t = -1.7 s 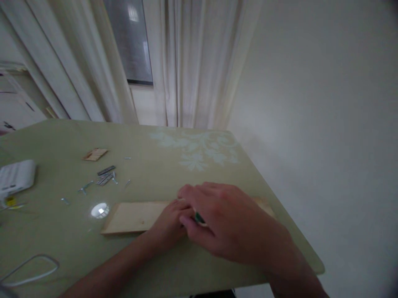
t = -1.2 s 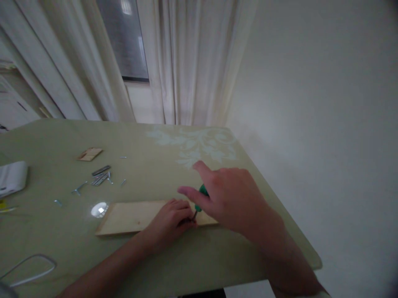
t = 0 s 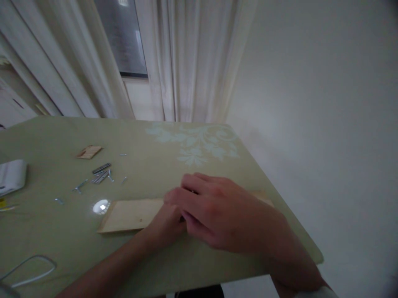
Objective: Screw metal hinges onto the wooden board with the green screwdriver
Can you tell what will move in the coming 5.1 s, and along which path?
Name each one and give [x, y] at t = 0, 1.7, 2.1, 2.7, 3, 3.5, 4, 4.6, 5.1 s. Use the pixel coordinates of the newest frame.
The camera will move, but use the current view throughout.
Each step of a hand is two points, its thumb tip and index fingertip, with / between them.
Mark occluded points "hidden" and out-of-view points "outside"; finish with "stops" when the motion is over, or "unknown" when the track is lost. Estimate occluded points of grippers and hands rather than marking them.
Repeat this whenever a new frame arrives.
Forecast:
green screwdriver: hidden [199, 201] [194, 206] [199, 194] [229, 178] [208, 179] [213, 175] [216, 175] [217, 177]
small metal hinge: hidden [187, 220] [187, 220] [187, 220] [187, 220] [187, 220] [187, 220] [187, 220] [149, 199]
small silver screw: hidden hidden hidden hidden hidden hidden [126, 167] [125, 175] [124, 182]
right hand: [181, 207]/[177, 199] [184, 201]/[196, 197] [189, 207]/[188, 201] [188, 195]/[201, 192] [239, 159]/[237, 165] [225, 172]/[219, 178] [230, 168]/[223, 174] [236, 169]/[226, 175] [237, 169]/[227, 176]

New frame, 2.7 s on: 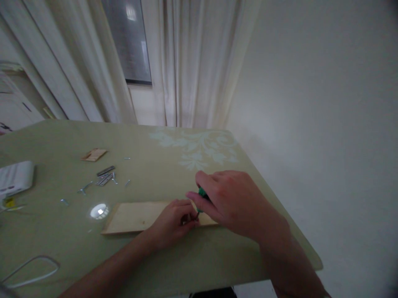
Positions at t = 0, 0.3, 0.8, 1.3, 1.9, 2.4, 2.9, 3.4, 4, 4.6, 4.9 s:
green screwdriver: [201, 196] [229, 181] [209, 183] [214, 180] [217, 179] [218, 181] [216, 182] [215, 184] [214, 174] [219, 168] [217, 167]
small metal hinge: [188, 223] [188, 223] [188, 223] [188, 223] [188, 223] [152, 202] [122, 185] [112, 188] [100, 191] stops
small silver screw: hidden hidden hidden [129, 170] [129, 178] [128, 185] stops
left hand: [196, 221]/[196, 223] [195, 221]/[196, 224] [198, 217]/[196, 219] [131, 167]/[130, 167] [153, 183]/[159, 183] [191, 225]/[194, 224] [127, 181]/[118, 183] [110, 182]/[105, 185] [103, 183]/[103, 184] [163, 170]/[155, 187] [165, 176]/[156, 190]
right hand: [191, 196]/[203, 194] [238, 163]/[237, 169] [225, 176]/[220, 182] [230, 173]/[224, 179] [236, 173]/[226, 179] [237, 174]/[228, 181] [235, 174]/[225, 181] [235, 175]/[225, 183] [232, 175]/[222, 176] stops

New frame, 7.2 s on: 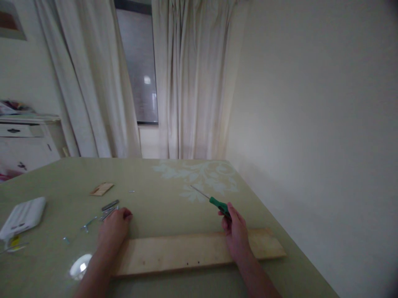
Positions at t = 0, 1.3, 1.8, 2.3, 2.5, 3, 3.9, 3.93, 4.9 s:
green screwdriver: [213, 201] [208, 206] [225, 196] [206, 205] [194, 222] [148, 197] [136, 202] stops
long wooden board: [193, 251] [193, 251] [176, 231] [127, 228] stops
left hand: [128, 215]/[130, 217] [135, 210]/[135, 212] [175, 240]/[178, 219] [150, 216]/[148, 200] [180, 222]/[188, 213] [142, 207]/[140, 209] [127, 208]/[131, 208] [132, 207]/[136, 206] [196, 215]/[195, 228]
right hand: [227, 203]/[223, 209] [218, 209]/[218, 203] [234, 203]/[232, 199] [216, 209]/[214, 205] [205, 219]/[203, 215] [203, 218]/[201, 217] [194, 230]/[194, 238] [191, 233]/[191, 238] [179, 232]/[172, 222]

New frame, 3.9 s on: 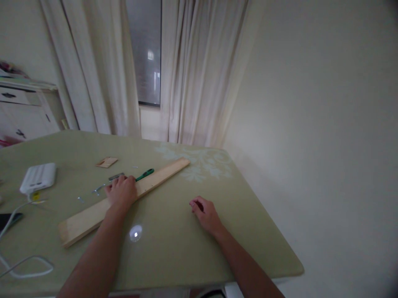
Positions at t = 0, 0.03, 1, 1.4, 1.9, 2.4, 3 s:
left hand: [132, 180]/[135, 181] [137, 179]/[140, 180] [194, 191]/[191, 201] [194, 193]/[193, 202] [195, 193]/[192, 202] [195, 192]/[193, 202] [192, 187]/[194, 198]
right hand: [191, 202]/[190, 208] [188, 204]/[187, 208] [177, 204]/[171, 196] [178, 206]/[172, 197] [178, 205]/[172, 197] [178, 206]/[171, 199] [179, 204]/[176, 200]

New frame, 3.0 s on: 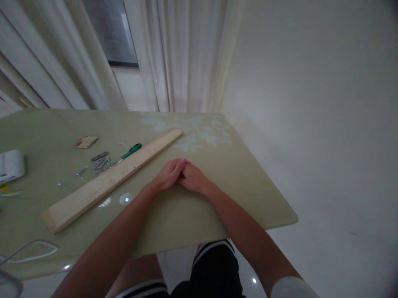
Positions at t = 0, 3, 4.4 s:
long wooden board: [119, 173] [119, 173] [168, 180]
left hand: [186, 159]/[190, 168] [200, 157]/[200, 155] [181, 181]/[174, 172]
right hand: [175, 176]/[171, 172] [176, 159]/[178, 152] [192, 183]/[191, 163]

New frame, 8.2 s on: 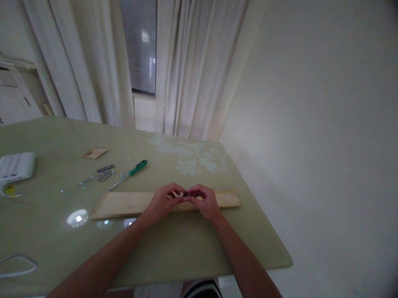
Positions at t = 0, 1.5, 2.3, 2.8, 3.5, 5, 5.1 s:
small metal hinge: [186, 195] [186, 199] [185, 198] [187, 198] [195, 225] [190, 242] [190, 246]
left hand: [187, 196]/[186, 193] [185, 200]/[185, 197] [185, 199]/[186, 195] [185, 199]/[188, 196] [193, 226]/[197, 224] [197, 247]/[189, 244] [197, 251]/[188, 249]
right hand: [185, 199]/[187, 193] [184, 205]/[186, 198] [186, 201]/[189, 192] [187, 201]/[189, 193] [196, 229]/[198, 215] [194, 248]/[195, 241] [195, 254]/[196, 245]

